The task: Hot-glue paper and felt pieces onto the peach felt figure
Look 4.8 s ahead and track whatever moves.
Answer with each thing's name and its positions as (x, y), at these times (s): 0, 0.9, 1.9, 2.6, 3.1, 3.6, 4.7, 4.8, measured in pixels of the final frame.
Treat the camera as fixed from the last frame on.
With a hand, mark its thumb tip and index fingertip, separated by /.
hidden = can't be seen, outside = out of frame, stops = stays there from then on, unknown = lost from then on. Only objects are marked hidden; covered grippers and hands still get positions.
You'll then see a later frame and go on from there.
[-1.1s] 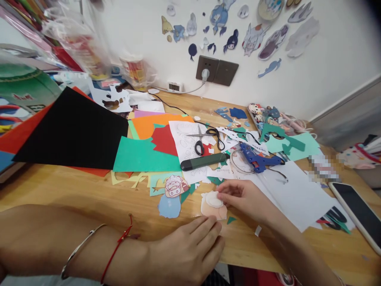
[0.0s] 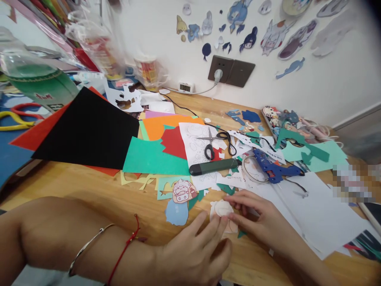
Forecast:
larger white oval felt piece: (223, 209) (229, 218) (222, 210) stops
small white felt piece: hidden hidden hidden hidden hidden (235, 227) (227, 231) (226, 230)
left hand: (227, 273)/(230, 241) (226, 272)/(233, 242) (224, 272)/(230, 243) (226, 275)/(231, 244) (222, 278)/(232, 247) (224, 266)/(230, 259) (218, 214)/(225, 206) (217, 212)/(221, 205)
right hand: (229, 213)/(221, 202) (235, 209)/(230, 195) (230, 206)/(222, 197) (234, 184)/(227, 181) (217, 146)/(212, 141) (237, 224)/(242, 216) (235, 243)/(227, 241) (233, 240)/(224, 237)

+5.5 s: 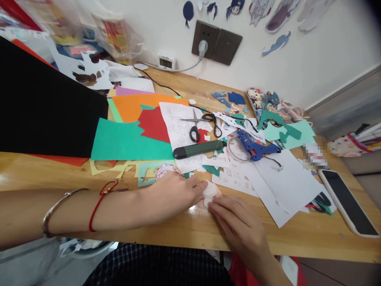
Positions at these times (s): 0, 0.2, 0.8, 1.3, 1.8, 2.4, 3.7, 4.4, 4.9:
left hand: (199, 195)/(204, 183) (201, 194)/(204, 184) (189, 285)/(213, 270) (203, 258)/(213, 245) (203, 218)/(203, 210) (201, 221)/(204, 210) (196, 220)/(203, 208) (196, 219)/(202, 206) (196, 222)/(202, 211)
right hand: (218, 213)/(209, 206) (217, 212)/(208, 205) (238, 200)/(231, 196) (224, 203)/(224, 199) (217, 206)/(217, 198) (217, 207)/(216, 201) (218, 205)/(214, 200) (217, 205)/(215, 199) (216, 207)/(212, 198)

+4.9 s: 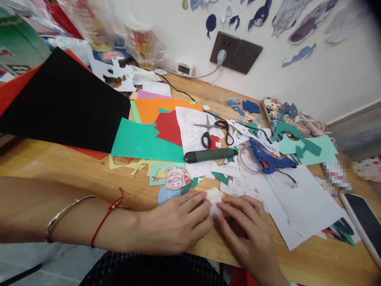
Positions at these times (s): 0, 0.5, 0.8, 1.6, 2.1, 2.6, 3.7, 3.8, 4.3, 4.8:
left hand: (202, 229)/(208, 218) (202, 227)/(208, 217) (202, 228)/(208, 216) (202, 227)/(208, 211) (201, 227)/(205, 215) (201, 226)/(205, 214) (206, 213)/(206, 212) (207, 212)/(206, 212) (213, 214)/(212, 207) (211, 214)/(215, 206)
right hand: (222, 216)/(219, 207) (221, 219)/(221, 211) (227, 214)/(220, 208) (221, 218)/(220, 209) (225, 207)/(221, 200) (225, 205)/(218, 200) (222, 209)/(221, 195) (222, 209)/(221, 195) (223, 210)/(221, 202) (223, 224)/(217, 219)

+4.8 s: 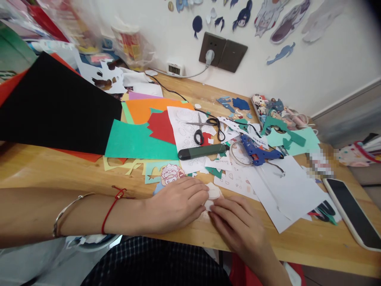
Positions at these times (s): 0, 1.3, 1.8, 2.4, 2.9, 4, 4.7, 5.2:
small white felt piece: (209, 205) (210, 204) (209, 203) (209, 202) (209, 201) (210, 203) (207, 188) (205, 192)
left hand: (205, 205)/(209, 198) (200, 211)/(209, 204) (197, 219)/(201, 211) (196, 218)/(200, 211) (196, 218)/(200, 212) (200, 220)/(206, 213) (212, 192)/(215, 185) (209, 195)/(209, 194)
right hand: (217, 214)/(211, 209) (219, 209)/(213, 204) (219, 201)/(215, 200) (218, 201)/(217, 194) (217, 201)/(218, 198) (218, 208)/(215, 198) (259, 194)/(257, 191) (267, 157)/(253, 148)

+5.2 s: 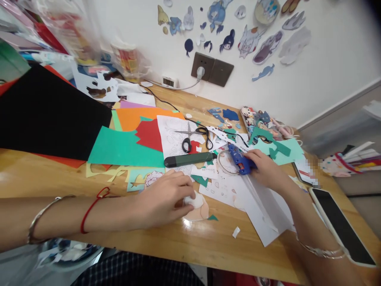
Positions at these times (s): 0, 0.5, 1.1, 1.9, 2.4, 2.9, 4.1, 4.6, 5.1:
small white felt piece: (188, 201) (188, 202) (198, 198) (309, 177) hidden hidden hidden hidden hidden
blue hot glue gun: (240, 160) (283, 171) (334, 172) hidden hidden (375, 252) (238, 249) (226, 243) (229, 243)
left hand: (191, 204)/(192, 203) (192, 204)/(191, 207) (216, 201)/(217, 193) (371, 201)/(351, 185) (250, 152)/(286, 132) (212, 187)/(218, 191) (192, 201)/(187, 208) (191, 197)/(190, 204) (192, 196)/(192, 203)
right hand: (253, 166)/(240, 156) (273, 176)/(271, 165) unknown

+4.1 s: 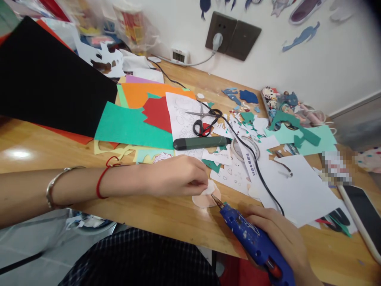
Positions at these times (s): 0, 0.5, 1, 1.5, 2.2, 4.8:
blue hot glue gun: (253, 240) (240, 232) (244, 233) (250, 234) (251, 234) (319, 218)
right hand: (257, 232)/(246, 222) (249, 224)/(238, 214) (255, 218)/(243, 217) (260, 225)/(246, 222) (255, 221)/(244, 223) (288, 226)/(283, 225)

